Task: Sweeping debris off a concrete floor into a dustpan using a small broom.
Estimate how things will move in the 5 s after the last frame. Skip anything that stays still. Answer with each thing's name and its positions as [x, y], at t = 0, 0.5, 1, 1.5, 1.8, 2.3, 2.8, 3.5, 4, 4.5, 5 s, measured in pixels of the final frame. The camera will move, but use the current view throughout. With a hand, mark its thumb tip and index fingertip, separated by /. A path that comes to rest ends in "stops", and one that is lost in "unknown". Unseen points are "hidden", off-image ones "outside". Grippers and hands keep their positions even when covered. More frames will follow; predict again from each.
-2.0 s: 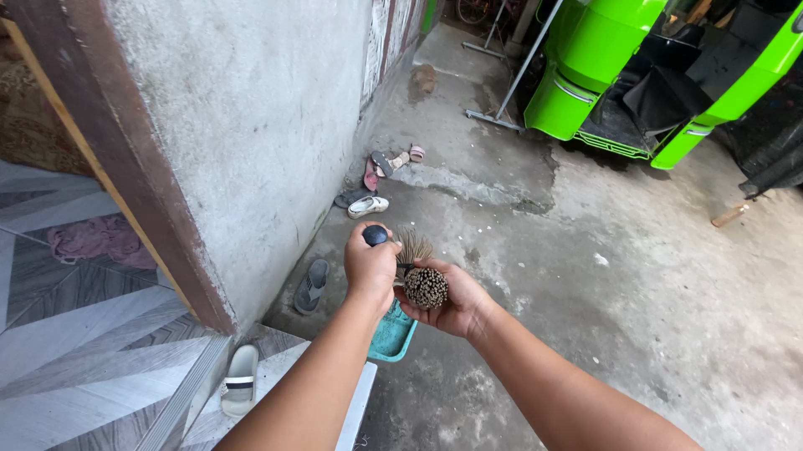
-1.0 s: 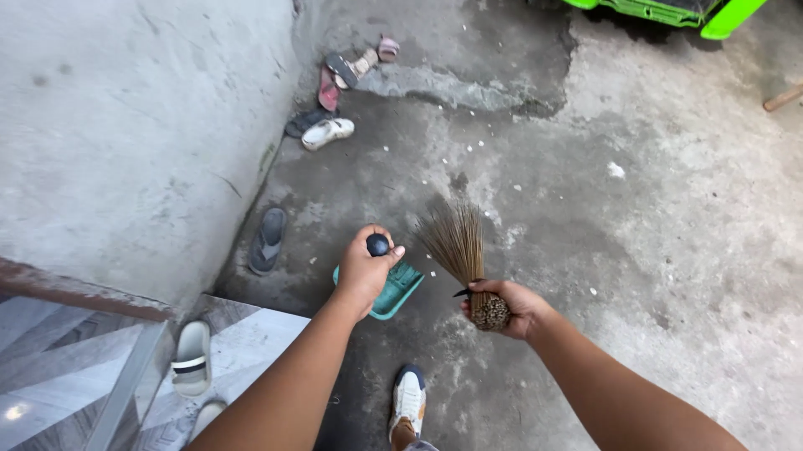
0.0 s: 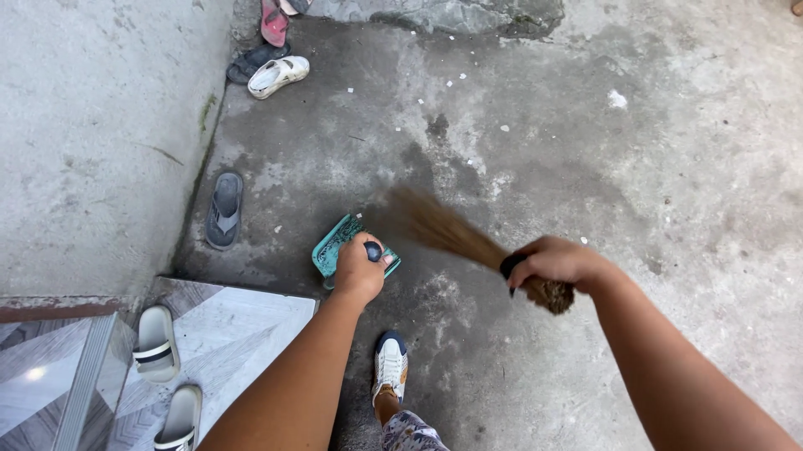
brown stick broom: [477, 247] [411, 274] [396, 213] [391, 224] [370, 238] [375, 214] [384, 235] [363, 266] [366, 252] [337, 245] [328, 254]
teal long-handled dustpan: [351, 253] [335, 262] [345, 260] [337, 267] [330, 271] [332, 274] [337, 278] [312, 280] [315, 278] [323, 284] [306, 288]
left hand: [390, 258]/[379, 248] [358, 255]/[345, 253] [348, 253]/[331, 253] [348, 262]/[332, 257] [333, 256]/[311, 256] [342, 256]/[319, 253] [330, 271]/[311, 268] [325, 277]/[299, 270] [319, 266]/[300, 264] [313, 260]/[311, 251] [316, 285]/[307, 262]
right hand: [508, 281]/[506, 272] [439, 310]/[434, 288] [424, 250]/[421, 239] [445, 234]/[418, 211] [413, 277]/[399, 258] [415, 244]/[404, 219] [423, 245]/[412, 227] [399, 286]/[379, 264] [392, 278]/[386, 256] [348, 254]/[348, 235] [337, 259]/[336, 252]

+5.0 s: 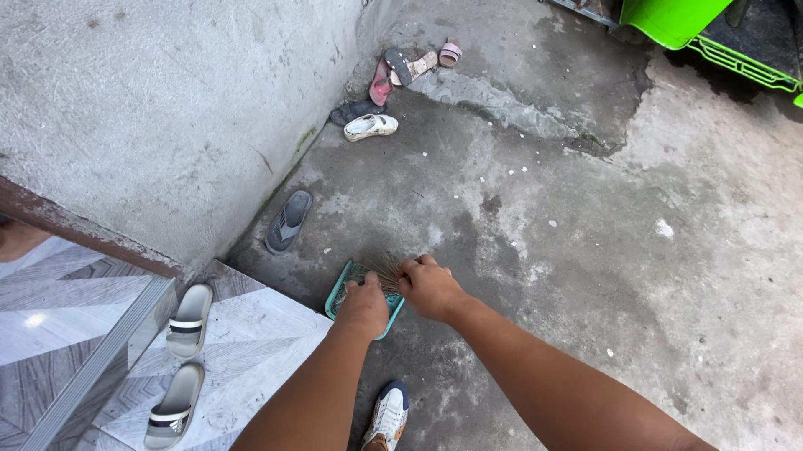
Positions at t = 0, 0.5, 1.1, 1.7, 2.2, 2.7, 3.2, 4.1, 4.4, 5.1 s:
teal long-handled dustpan: [364, 298] [364, 301] [369, 305] [368, 303] [368, 302] [365, 301] [366, 302] [373, 308] [373, 315] [377, 319]
left hand: [374, 298]/[369, 277] [375, 287]/[370, 266] [374, 287]/[355, 279] [382, 287]/[366, 282] [377, 286]/[362, 283] [363, 283]/[350, 281] [363, 285]/[347, 280] [364, 290]/[357, 278] [363, 291]/[356, 281] [366, 300]/[361, 286]
right hand: [402, 280]/[400, 275] [407, 275]/[404, 273] [408, 271]/[404, 270] [403, 265]/[401, 264] [401, 260]/[399, 260] [408, 255]/[403, 254] [408, 256]/[404, 254] [407, 252]/[406, 248] [408, 251]/[405, 249] [409, 262]/[406, 258]

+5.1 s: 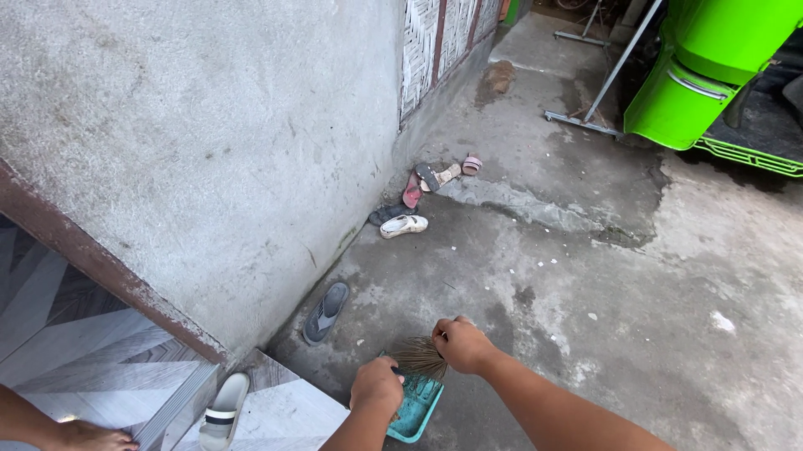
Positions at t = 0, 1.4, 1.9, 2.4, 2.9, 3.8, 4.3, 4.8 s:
brown stick broom: [427, 355] [419, 354] [430, 346] [421, 316] [421, 331] [439, 350] [436, 351] [431, 350]
teal long-handled dustpan: [409, 400] [402, 389] [394, 382] [395, 380] [399, 382] [406, 386] [393, 384] [387, 384]
left hand: [398, 378]/[394, 365] [399, 379]/[399, 368] [399, 392]/[397, 381] [393, 394]/[395, 382] [396, 393]/[395, 382] [399, 400]/[394, 376] [392, 392]/[394, 375] [392, 393]/[394, 375]
right hand: [439, 340]/[437, 337] [434, 355]/[429, 348] [441, 375]/[437, 365] [438, 326]/[434, 319] [443, 332]/[440, 327] [459, 360]/[455, 352] stops

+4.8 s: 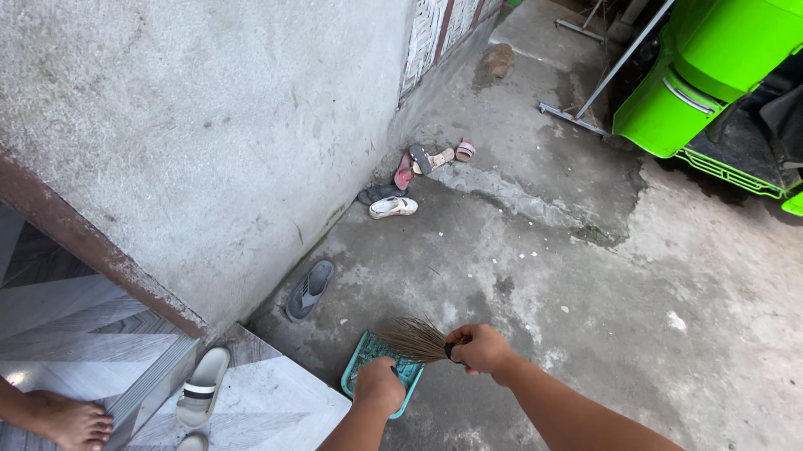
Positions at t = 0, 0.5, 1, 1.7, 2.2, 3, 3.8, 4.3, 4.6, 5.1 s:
brown stick broom: [430, 343] [446, 338] [481, 324] [505, 327] [498, 321] [485, 320] [469, 309] [470, 303] [475, 308] [471, 315]
teal long-handled dustpan: [383, 372] [390, 368] [405, 361] [410, 355] [412, 360] [406, 358] [401, 348] [405, 336] [404, 338] [402, 348]
left hand: [388, 382]/[390, 363] [408, 382]/[399, 361] [430, 345]/[420, 329] [447, 328]/[435, 314] [446, 335]/[437, 321] [436, 333]/[426, 314] [445, 328]/[435, 313] [450, 324]/[439, 309] [449, 327]/[438, 313] [435, 334]/[424, 318]
right hand: [454, 355]/[448, 346] [472, 336]/[468, 331] [506, 325]/[503, 319] [532, 330]/[527, 324] [521, 318]/[518, 313] [506, 316]/[503, 312] [484, 309]/[482, 307] [486, 306]/[484, 304] [492, 310]/[490, 309] [491, 313]/[488, 312]

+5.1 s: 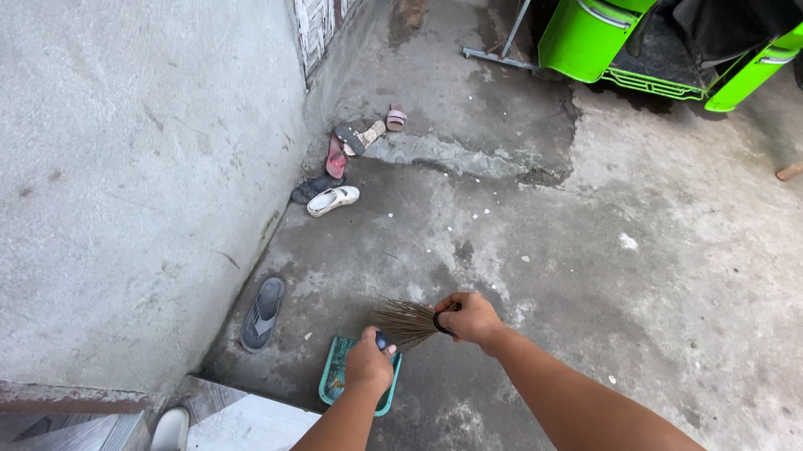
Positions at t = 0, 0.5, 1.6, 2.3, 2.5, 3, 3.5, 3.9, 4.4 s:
brown stick broom: [420, 322] [435, 322] [447, 286] [424, 262] [438, 230] [489, 167] [489, 183] [479, 181] [458, 155]
teal long-handled dustpan: [358, 373] [357, 378] [386, 338] [364, 330] [371, 297] [436, 231] [459, 230] [450, 237] [438, 200]
left hand: [390, 348]/[376, 333] [394, 347]/[378, 329] [411, 304]/[392, 286] [386, 287]/[371, 276] [396, 262]/[381, 250] [434, 215]/[419, 208] [463, 216]/[449, 211] [448, 209]/[432, 203] [434, 171]/[418, 163]
right hand: [440, 316]/[438, 312] [459, 310]/[455, 306] [469, 274]/[467, 268] [452, 247]/[447, 242] [469, 215]/[465, 211] [509, 157]/[504, 156] [505, 174]/[500, 174] [495, 167]/[489, 167] [471, 139]/[465, 138]

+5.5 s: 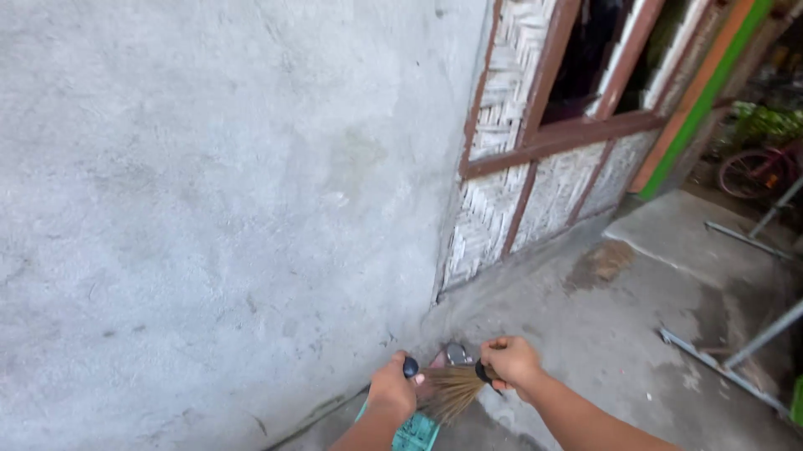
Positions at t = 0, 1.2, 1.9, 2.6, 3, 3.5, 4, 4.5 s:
brown stick broom: [464, 380] [420, 364] [408, 377] [374, 376] [357, 383] [337, 404] [347, 411] [347, 427]
teal long-handled dustpan: [405, 425] [377, 428] [363, 447] outside outside outside outside outside
left hand: [419, 378]/[405, 358] [380, 369]/[367, 358] [362, 382]/[349, 365] [354, 376]/[339, 359] [338, 383]/[321, 363] [316, 401]/[301, 382] [320, 411]/[302, 395] [321, 429]/[303, 412]
right hand: [482, 355]/[479, 349] [436, 340]/[432, 334] [424, 350]/[421, 345] [380, 355]/[379, 348] [369, 359]/[367, 353] [348, 380]/[348, 372] [359, 388]/[356, 379] [361, 402]/[358, 392]

